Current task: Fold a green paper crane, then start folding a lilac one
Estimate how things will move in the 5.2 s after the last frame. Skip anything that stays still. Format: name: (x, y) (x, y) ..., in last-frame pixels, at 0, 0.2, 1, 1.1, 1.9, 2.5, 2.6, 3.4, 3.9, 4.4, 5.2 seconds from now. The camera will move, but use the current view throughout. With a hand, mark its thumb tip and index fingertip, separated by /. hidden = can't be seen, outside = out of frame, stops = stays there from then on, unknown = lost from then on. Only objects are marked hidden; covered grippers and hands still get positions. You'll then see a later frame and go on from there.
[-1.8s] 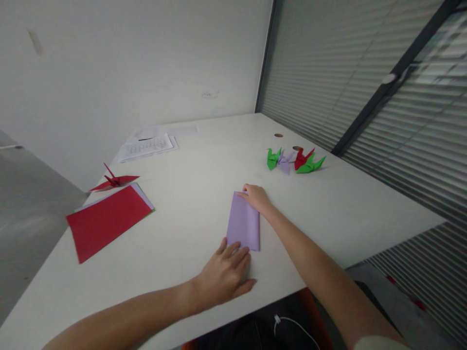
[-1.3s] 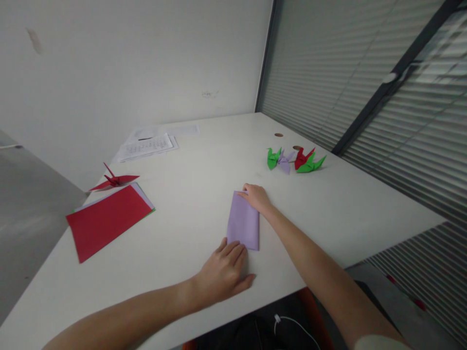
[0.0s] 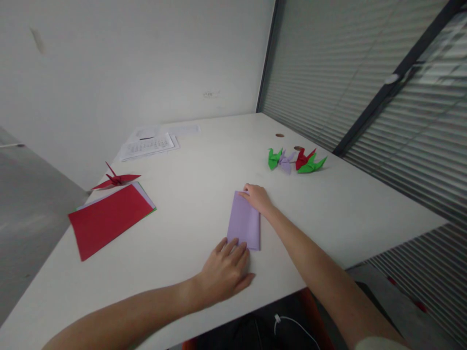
left hand: (253, 277)/(249, 252) (253, 276)/(249, 253) (251, 275)/(249, 255) (251, 275)/(249, 255) (261, 284)/(260, 248) (264, 288)/(262, 250) stops

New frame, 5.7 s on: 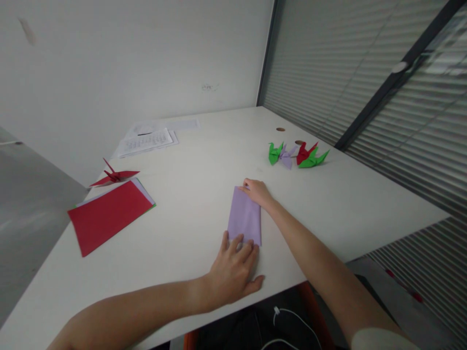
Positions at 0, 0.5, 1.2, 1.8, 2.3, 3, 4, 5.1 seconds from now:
left hand: (263, 280)/(260, 247) (263, 280)/(261, 246) (264, 279)/(255, 244) (263, 279)/(253, 245) (263, 279)/(263, 244) (263, 279)/(262, 246) (252, 251)/(250, 220) (246, 247)/(242, 236)

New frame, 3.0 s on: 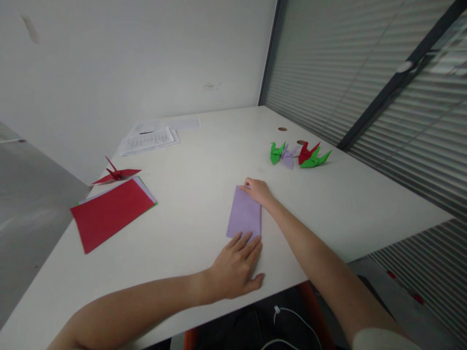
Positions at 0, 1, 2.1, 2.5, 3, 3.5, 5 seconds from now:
left hand: (264, 278)/(263, 245) (253, 250)/(251, 219) (247, 246)/(243, 235) (247, 246)/(242, 235) (264, 276)/(252, 246) (263, 277)/(251, 249) (266, 276)/(266, 240)

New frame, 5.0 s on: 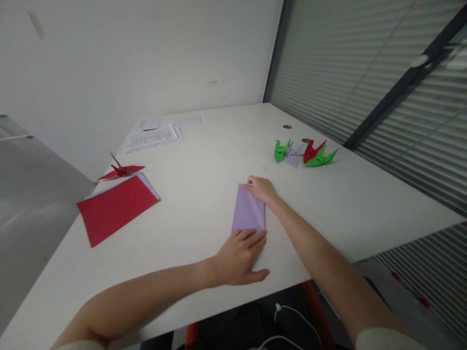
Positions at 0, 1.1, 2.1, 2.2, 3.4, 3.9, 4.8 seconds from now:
left hand: (268, 275)/(269, 239) (269, 275)/(269, 239) (269, 275)/(269, 239) (269, 276)/(269, 239) (268, 277)/(269, 241) (273, 277)/(269, 243) (269, 231)/(266, 220)

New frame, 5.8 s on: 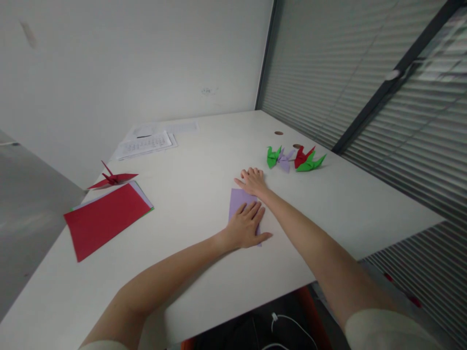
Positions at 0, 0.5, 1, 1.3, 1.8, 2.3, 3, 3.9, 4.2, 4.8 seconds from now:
folded lilac paper sheet: (244, 213) (243, 212) (243, 212) (242, 214) (243, 216) (241, 207) (238, 203) (227, 191) (220, 194) (237, 191)
left hand: (273, 238)/(265, 209) (273, 238)/(266, 210) (279, 254)/(260, 238) (272, 282)/(267, 236) (273, 282)/(267, 238) (274, 284)/(272, 245) (264, 252)/(258, 231) (233, 214)/(233, 207) (227, 211)/(225, 210) (224, 183)/(228, 188)
right hand: (235, 181)/(242, 178) (255, 165)/(257, 182) (252, 190)/(253, 192) (241, 203)/(243, 187) (247, 175)/(249, 165) (236, 188)/(236, 178) (243, 191)/(240, 190) (239, 206)/(240, 201) (238, 212)/(236, 204) (245, 187)/(254, 163)

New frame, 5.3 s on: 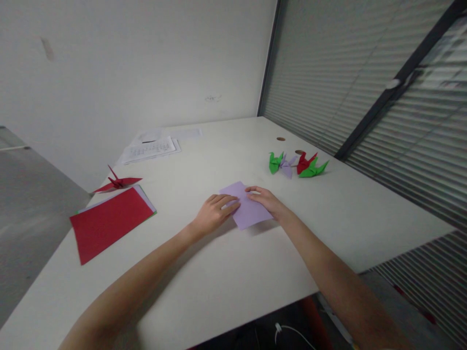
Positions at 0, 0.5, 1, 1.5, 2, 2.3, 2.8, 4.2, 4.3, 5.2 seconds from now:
folded lilac paper sheet: (246, 205) (229, 189) (226, 189) (233, 201) (232, 183) (232, 201) (237, 201) (247, 220) (248, 220) (243, 209)
left hand: (232, 213)/(241, 205) (221, 189)/(220, 193) (218, 190)/(218, 191) (237, 217)/(236, 194) (220, 188)/(216, 176) (229, 207)/(239, 198) (232, 212)/(235, 212) (272, 281)/(264, 241) (271, 280)/(264, 239) (262, 265)/(251, 239)
right hand: (246, 193)/(245, 189) (254, 188)/(243, 180) (245, 215)/(239, 200) (243, 202)/(240, 202) (246, 194)/(246, 193) (242, 201)/(239, 201) (253, 206)/(251, 205) (237, 208)/(232, 202) (241, 205)/(237, 193) (254, 201)/(252, 203)

